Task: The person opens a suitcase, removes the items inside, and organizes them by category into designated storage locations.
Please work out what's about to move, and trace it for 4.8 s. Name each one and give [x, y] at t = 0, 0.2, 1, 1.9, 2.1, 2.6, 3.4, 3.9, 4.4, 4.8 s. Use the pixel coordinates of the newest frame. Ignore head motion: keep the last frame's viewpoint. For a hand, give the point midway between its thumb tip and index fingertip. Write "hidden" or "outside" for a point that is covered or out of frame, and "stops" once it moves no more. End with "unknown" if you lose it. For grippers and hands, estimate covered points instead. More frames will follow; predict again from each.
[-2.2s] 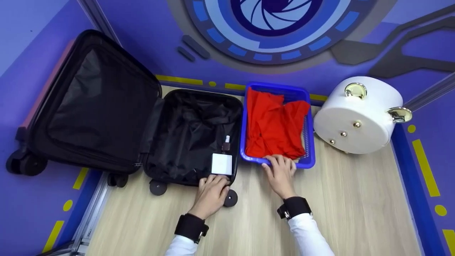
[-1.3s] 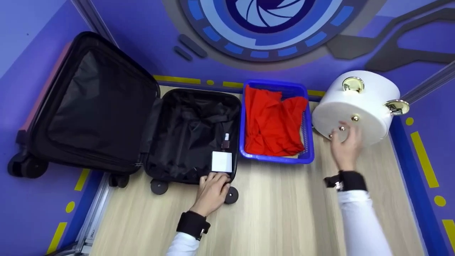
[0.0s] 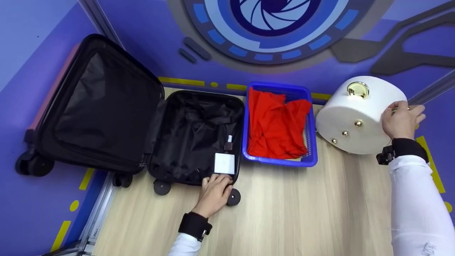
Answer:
white round cosmetic organizer with gold ears: [360, 115] [363, 121] [370, 172] [369, 189] stops
white top drawer with gold knob: [358, 122] [358, 122] [358, 122] [358, 122] [358, 122] [358, 122] [353, 194] [348, 199] [341, 203] [340, 202]
left hand: [235, 186] [235, 186] [235, 186] [236, 184] [253, 179] [318, 190] [350, 198] [334, 204] [319, 208] [317, 209]
right hand: [394, 112] [396, 120] [402, 181] [393, 198] [384, 187] [375, 176] stops

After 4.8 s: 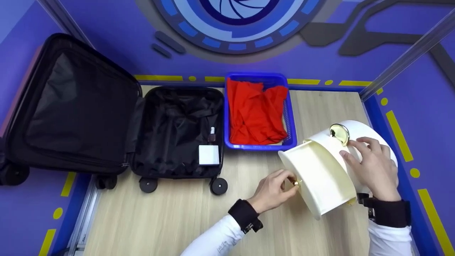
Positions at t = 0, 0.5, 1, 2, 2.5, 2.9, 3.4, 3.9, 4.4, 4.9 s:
small white square box: [208, 154] [208, 154] [208, 154] [209, 146] [227, 132] [276, 150] [318, 163] [316, 168] stops
left hand: [298, 187] [276, 164] [215, 136] [207, 147] [223, 133] [269, 148] [310, 157] [311, 163] [306, 160] [285, 162]

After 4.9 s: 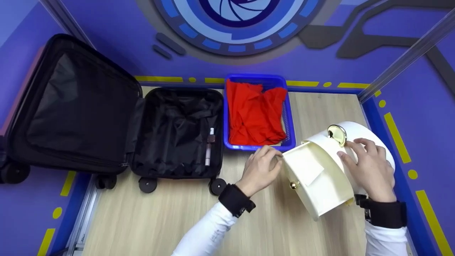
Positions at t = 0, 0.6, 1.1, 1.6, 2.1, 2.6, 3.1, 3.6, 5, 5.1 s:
white top drawer with gold knob: [316, 179] [316, 179] [317, 178] [321, 174] [327, 170] stops
white middle drawer with gold knob: hidden hidden hidden hidden hidden hidden [315, 175] [314, 177] [307, 185] [307, 185]
left hand: [284, 162] [293, 188] [300, 187] [313, 180] [324, 174] [324, 174] [317, 179] [315, 180] [289, 194] [289, 194]

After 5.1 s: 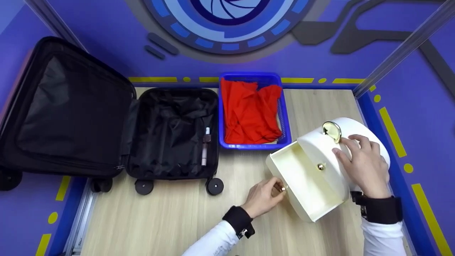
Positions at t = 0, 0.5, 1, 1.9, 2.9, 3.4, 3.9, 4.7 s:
dark red nail polish bottle: [207, 137] [207, 137] hidden hidden [234, 114] [281, 144] hidden hidden
left hand: [286, 192] [264, 166] [221, 130] [214, 141] [242, 114] [290, 150] [301, 175] [299, 183]

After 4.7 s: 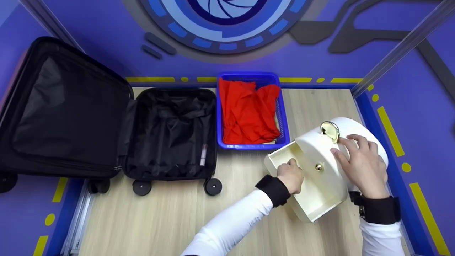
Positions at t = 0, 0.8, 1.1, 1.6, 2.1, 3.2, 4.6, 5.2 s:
white middle drawer with gold knob: [306, 187] [306, 187] [306, 187] [306, 187] [301, 183] [307, 174] stops
left hand: [298, 182] [297, 167] [276, 164] [282, 192] [285, 191] [309, 178] [302, 180] [300, 180]

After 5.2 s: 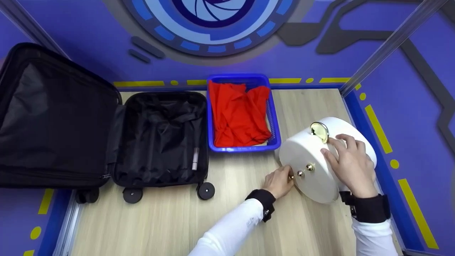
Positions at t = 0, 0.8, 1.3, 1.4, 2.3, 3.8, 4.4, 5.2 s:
white bottom drawer with gold knob: [292, 178] [294, 178] [292, 182] [290, 183] [284, 186] stops
pink lip gloss tube: [195, 159] [195, 159] [195, 159] [195, 159] [195, 159] hidden hidden [225, 127]
left hand: [293, 180] [291, 181] [284, 186] [283, 187] [269, 194] [203, 151] [202, 152] [234, 127]

